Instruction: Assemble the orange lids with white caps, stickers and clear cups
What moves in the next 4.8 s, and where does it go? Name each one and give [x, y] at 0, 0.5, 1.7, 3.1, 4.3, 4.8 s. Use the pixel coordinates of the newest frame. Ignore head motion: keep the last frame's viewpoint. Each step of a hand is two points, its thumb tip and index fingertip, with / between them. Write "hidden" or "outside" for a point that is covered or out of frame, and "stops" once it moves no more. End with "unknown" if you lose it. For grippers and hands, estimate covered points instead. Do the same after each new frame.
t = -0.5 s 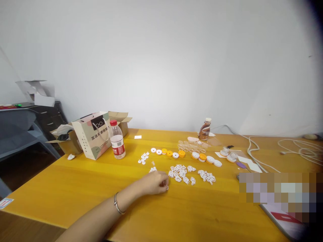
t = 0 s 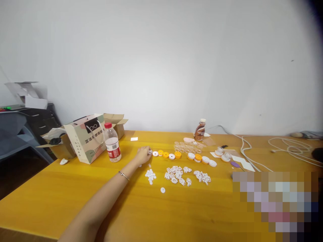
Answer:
white round cap with centre hole: [150, 152] [161, 173] [163, 189] stops
left hand: [151, 153]/[151, 151] [160, 175]/[161, 166] [148, 164]/[148, 166] [148, 164]/[148, 164] [162, 187]/[163, 188] [163, 185]/[163, 185]

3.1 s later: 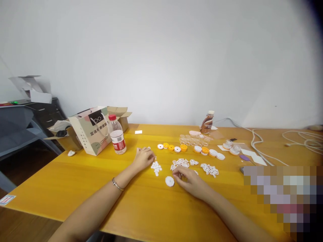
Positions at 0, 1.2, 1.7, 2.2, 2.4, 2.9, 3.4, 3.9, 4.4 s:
white round cap with centre hole: [170, 181] [171, 181] [170, 181] [170, 181] [171, 181] [171, 181] [172, 171] [174, 168] [173, 168]
left hand: [154, 157]/[153, 157] [169, 180]/[170, 181] [170, 177]/[170, 178] [170, 179]/[168, 178] [170, 181]/[168, 179] [170, 182]/[168, 181] [167, 170]/[167, 169] [152, 169]/[153, 167] [151, 166]/[151, 168]
right hand: [175, 175]/[174, 177] [172, 185]/[168, 173] [172, 185]/[168, 173] [172, 185]/[168, 173] [172, 186]/[168, 173] [172, 186]/[168, 174] [172, 174]/[171, 166] [174, 171]/[174, 164] [174, 173]/[173, 163]

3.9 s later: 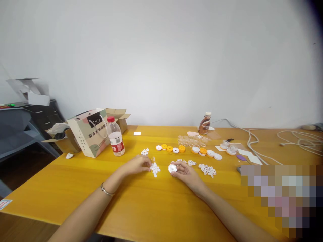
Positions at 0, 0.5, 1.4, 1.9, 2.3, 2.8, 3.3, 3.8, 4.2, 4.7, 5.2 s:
white round cap with centre hole: [172, 169] [172, 169] [171, 173] [173, 170] [172, 172] [170, 173] [168, 177] [166, 180] [169, 176] [178, 165] [177, 166]
left hand: [151, 170]/[151, 168] [150, 168]/[149, 169] [167, 180]/[167, 180] [151, 165]/[155, 165] [151, 164]/[151, 166] [157, 166]/[158, 167] [167, 172]/[167, 174] [168, 175]/[166, 175] [171, 170]/[168, 168] [192, 153]/[194, 145] [193, 152]/[193, 147]
right hand: [172, 172]/[172, 165] [172, 173]/[171, 164] [171, 176]/[169, 168] [173, 173]/[172, 165] [172, 174]/[170, 167] [171, 175]/[168, 168] [168, 179]/[170, 171] [166, 181]/[170, 173] [170, 179]/[171, 171] [179, 170]/[180, 160] [178, 172]/[178, 162]

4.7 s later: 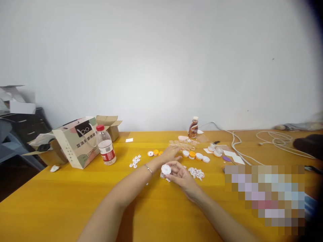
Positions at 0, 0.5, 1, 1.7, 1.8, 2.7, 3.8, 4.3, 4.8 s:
white round cap with centre hole: [166, 170] [165, 171] [164, 173] [163, 172] [164, 173] [163, 178] hidden hidden hidden
orange lid: [186, 153] [180, 154] [183, 153] [156, 167] [157, 167] [160, 177] [165, 196] stops
white plastic basket holder: hidden hidden hidden hidden hidden hidden [190, 170] [185, 171] [174, 166]
left hand: [182, 157]/[183, 149] [183, 156]/[183, 151] [183, 155]/[183, 155] [156, 169]/[158, 162] [157, 171]/[159, 163] [162, 180]/[160, 177] [165, 205]/[170, 194] [164, 177]/[166, 174] [160, 173]/[160, 174]
right hand: [167, 175]/[168, 165] [166, 177]/[167, 167] [165, 178]/[166, 168] [163, 177]/[165, 169] [162, 177]/[165, 169] [164, 183]/[160, 176] [190, 172]/[190, 170] [187, 171]/[186, 171] [174, 166]/[174, 162]

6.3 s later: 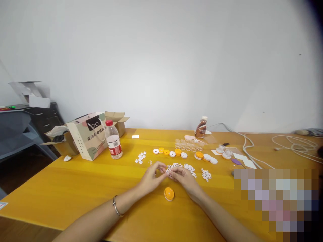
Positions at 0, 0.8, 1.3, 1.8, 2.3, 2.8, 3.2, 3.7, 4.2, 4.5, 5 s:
white plastic basket holder: [169, 173] [169, 172] [172, 168] [176, 166] [173, 168] [173, 168] [175, 167] [174, 168] [170, 174] stops
left hand: [168, 174]/[167, 168] [166, 175]/[170, 171] [167, 174]/[169, 167] [167, 175]/[168, 176] [164, 175]/[165, 175] [162, 174]/[163, 175] [163, 173]/[163, 176] [165, 172]/[165, 173] [166, 175]/[166, 176] [169, 177]/[169, 172] [167, 175]/[172, 170]
right hand: [170, 172]/[169, 173] [170, 173]/[170, 167] [173, 169]/[174, 164] [176, 165]/[180, 164] [174, 167]/[175, 164] [173, 169]/[173, 164] [174, 168]/[174, 166] [175, 166]/[173, 169] [169, 175]/[168, 170] stops

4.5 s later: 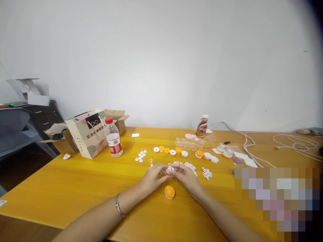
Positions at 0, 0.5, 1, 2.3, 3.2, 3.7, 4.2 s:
white plastic basket holder: [170, 170] [171, 171] [170, 171] [171, 173] [168, 185] [169, 187] [168, 181]
left hand: [170, 176]/[169, 170] [168, 174]/[173, 169] [167, 174]/[170, 170] [168, 175]/[171, 172] [169, 185]/[173, 182] [170, 191]/[170, 189] [170, 183]/[170, 180]
right hand: [170, 171]/[169, 166] [170, 171]/[167, 166] [171, 175]/[168, 165] [171, 176]/[169, 166] [172, 200]/[171, 184] [171, 200]/[171, 189] [171, 191]/[170, 184]

